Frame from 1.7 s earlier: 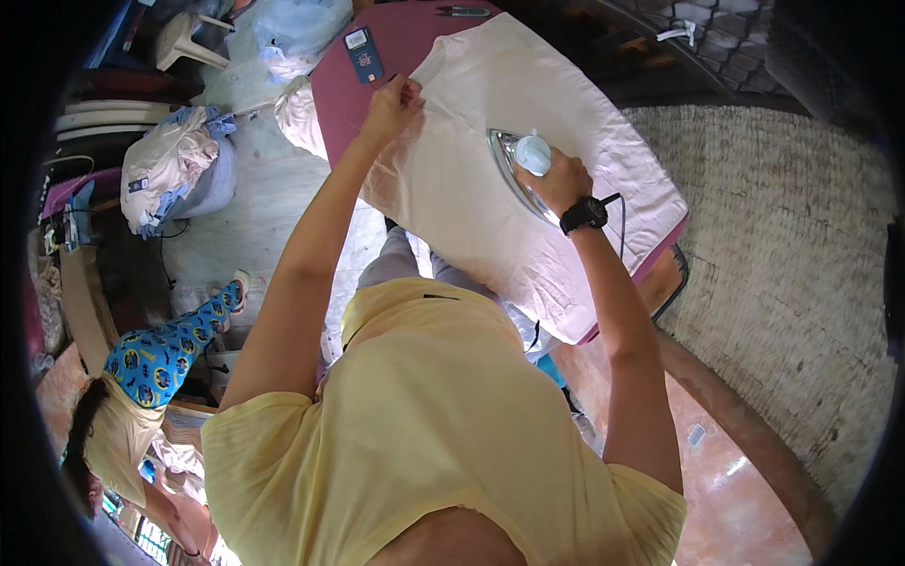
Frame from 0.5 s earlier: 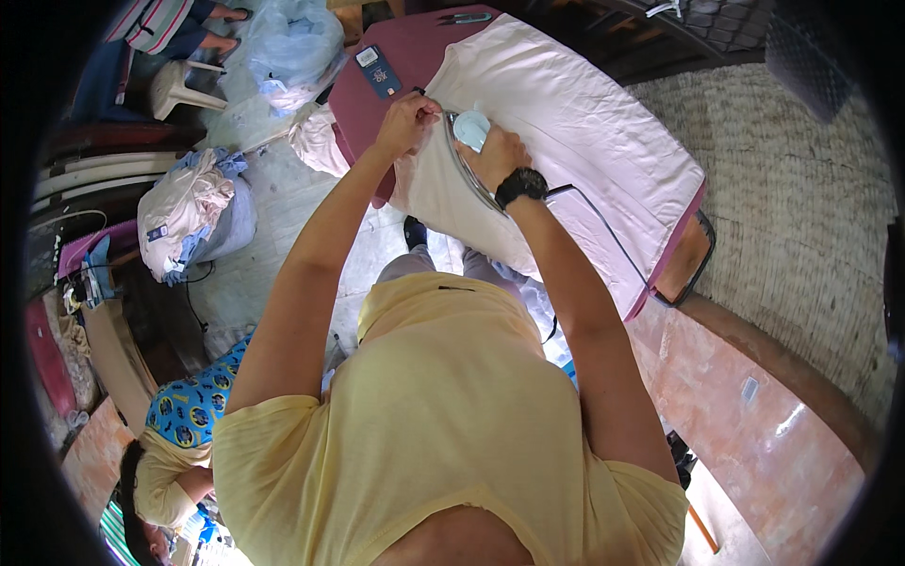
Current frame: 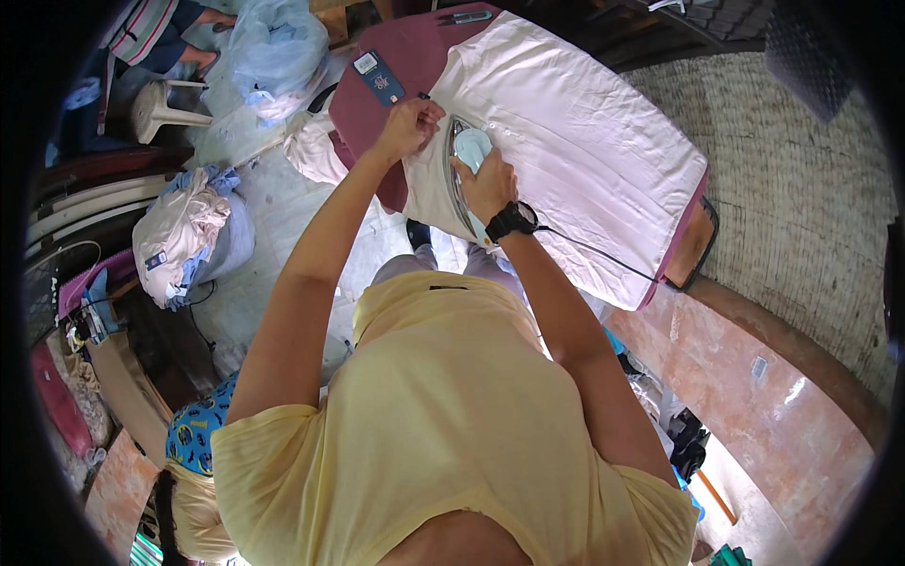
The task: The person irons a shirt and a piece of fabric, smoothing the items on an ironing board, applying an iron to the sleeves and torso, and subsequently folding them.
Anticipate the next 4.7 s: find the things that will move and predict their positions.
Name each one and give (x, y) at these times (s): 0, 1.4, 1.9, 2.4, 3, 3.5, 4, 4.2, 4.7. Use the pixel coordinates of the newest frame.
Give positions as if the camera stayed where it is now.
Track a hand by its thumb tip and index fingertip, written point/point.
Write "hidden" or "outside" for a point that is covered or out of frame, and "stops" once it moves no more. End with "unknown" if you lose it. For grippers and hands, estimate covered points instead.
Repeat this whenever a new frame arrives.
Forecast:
light blue and white clothes iron: (474, 175) (519, 171) (500, 187) (494, 180) (504, 198) (502, 193) (536, 185) (536, 163) (621, 204)
left hand: (428, 125)/(439, 112) (466, 124)/(486, 110) stops
right hand: (453, 159)/(484, 158) (506, 172)/(530, 157) (492, 170)/(517, 185) (483, 159)/(507, 177) (497, 176)/(521, 194) (496, 167)/(515, 189) (530, 162)/(549, 181) (532, 136)/(553, 159) (609, 212)/(628, 186)

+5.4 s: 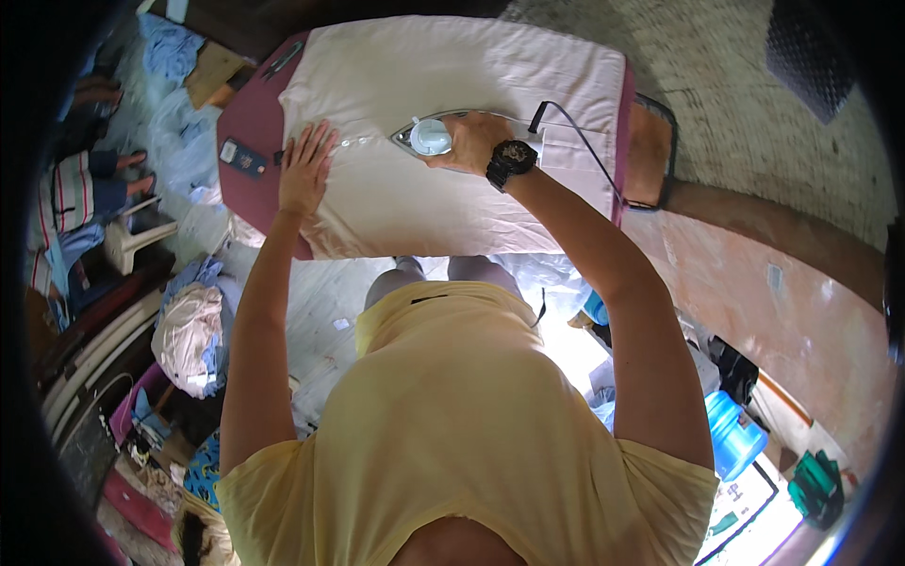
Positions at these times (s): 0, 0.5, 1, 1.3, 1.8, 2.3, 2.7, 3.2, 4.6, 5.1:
light blue and white clothes iron: (450, 137) (509, 148) (568, 161) (472, 175) (666, 193) (656, 162) (662, 170) stops
pale pink shirt: (455, 141) (455, 141) (455, 141) (455, 141) (455, 141) (455, 141) (457, 141) (455, 138) (451, 133) (449, 120)
right hand: (436, 161)/(456, 128) (489, 172)/(500, 140) (547, 178)/(559, 146) (456, 197)/(472, 168) (658, 157)/(670, 170) (644, 134)/(678, 141) (596, 144)/(601, 150) (595, 118)/(615, 120) (581, 209)/(593, 212) (579, 206)/(587, 206)

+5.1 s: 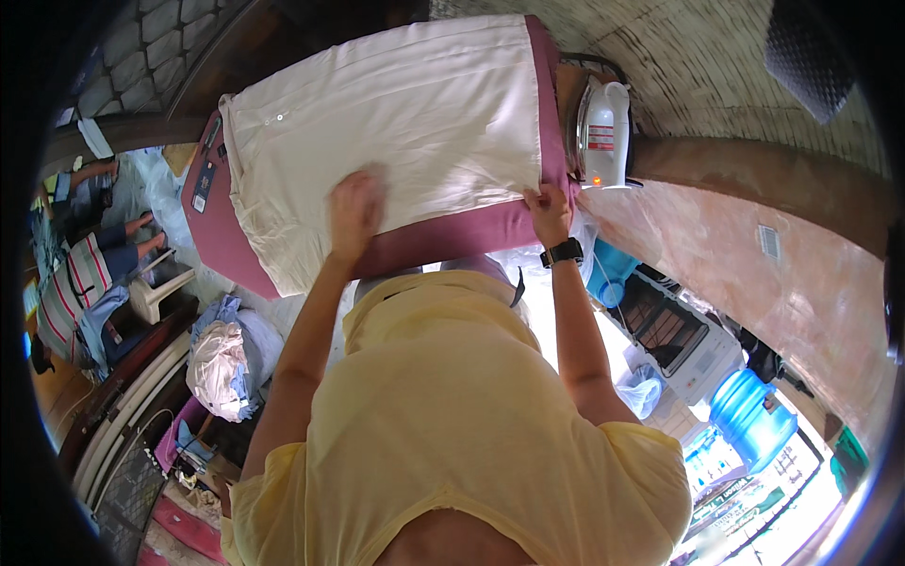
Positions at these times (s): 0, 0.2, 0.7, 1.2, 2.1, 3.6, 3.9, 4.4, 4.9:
light blue and white clothes iron: (602, 133) (602, 133) (602, 133) (574, 113) (542, 134) (377, 145) stops
left hand: (376, 200)/(371, 179) (490, 195)/(505, 167) (526, 213)/(547, 182) (526, 240)/(543, 205) (460, 200)/(471, 169) (217, 216)/(209, 217) (226, 196)/(219, 190) (253, 168)/(245, 168) (234, 177)/(230, 181)
right hand: (526, 193)/(538, 191) (535, 190)/(545, 194) (581, 157)/(600, 163) (561, 90)/(589, 87) (535, 127)/(559, 129) (372, 154)/(396, 128) (370, 152)/(400, 125) (370, 150)/(398, 123) (366, 148)/(388, 121)

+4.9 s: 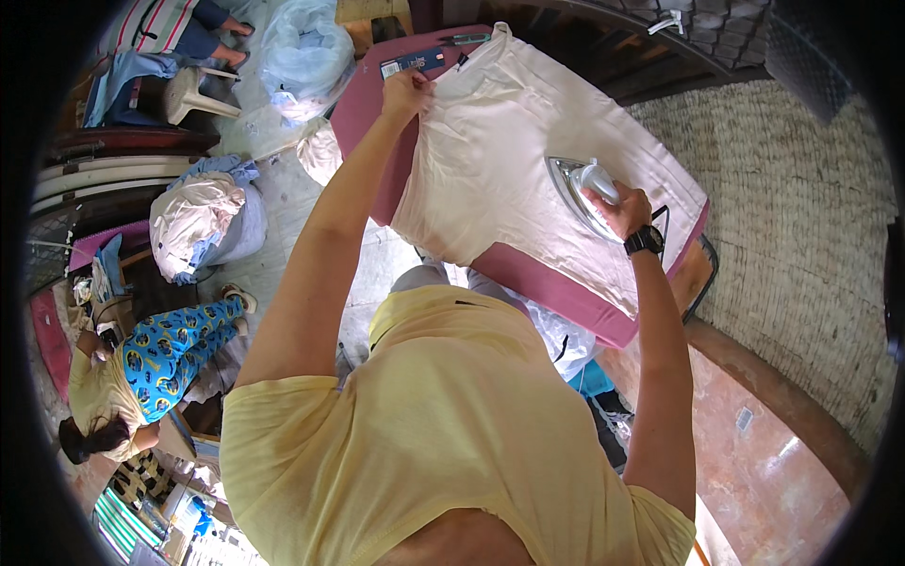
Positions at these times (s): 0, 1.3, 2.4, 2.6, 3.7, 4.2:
light blue and white clothes iron: (590, 194) (497, 136) (473, 128) (455, 123) (480, 157) (512, 158)
left hand: (426, 83)/(418, 81) (442, 99)/(424, 92) (413, 121)/(417, 106) (412, 144)/(403, 144) (411, 161)/(401, 161) (406, 160)/(394, 159)
right hand: (585, 193)/(601, 186) (483, 129)/(508, 119) (449, 128)/(481, 116) (430, 122)/(464, 111) (461, 160)/(481, 141) (496, 159)/(521, 153)

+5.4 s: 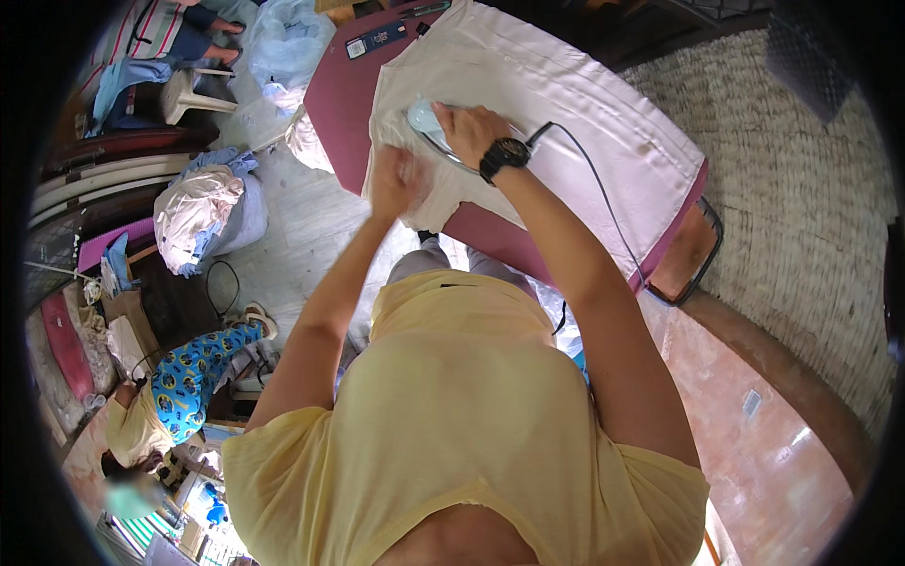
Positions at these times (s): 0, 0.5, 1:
light blue and white clothes iron: (445, 132) (484, 197) (427, 107)
pale pink shirt: (537, 139) (513, 134) (527, 133)
left hand: (421, 170)/(408, 159) (449, 221)/(442, 215) (380, 142)/(378, 132)
right hand: (433, 108)/(455, 125) (484, 183)/(497, 200) (425, 84)/(440, 107)

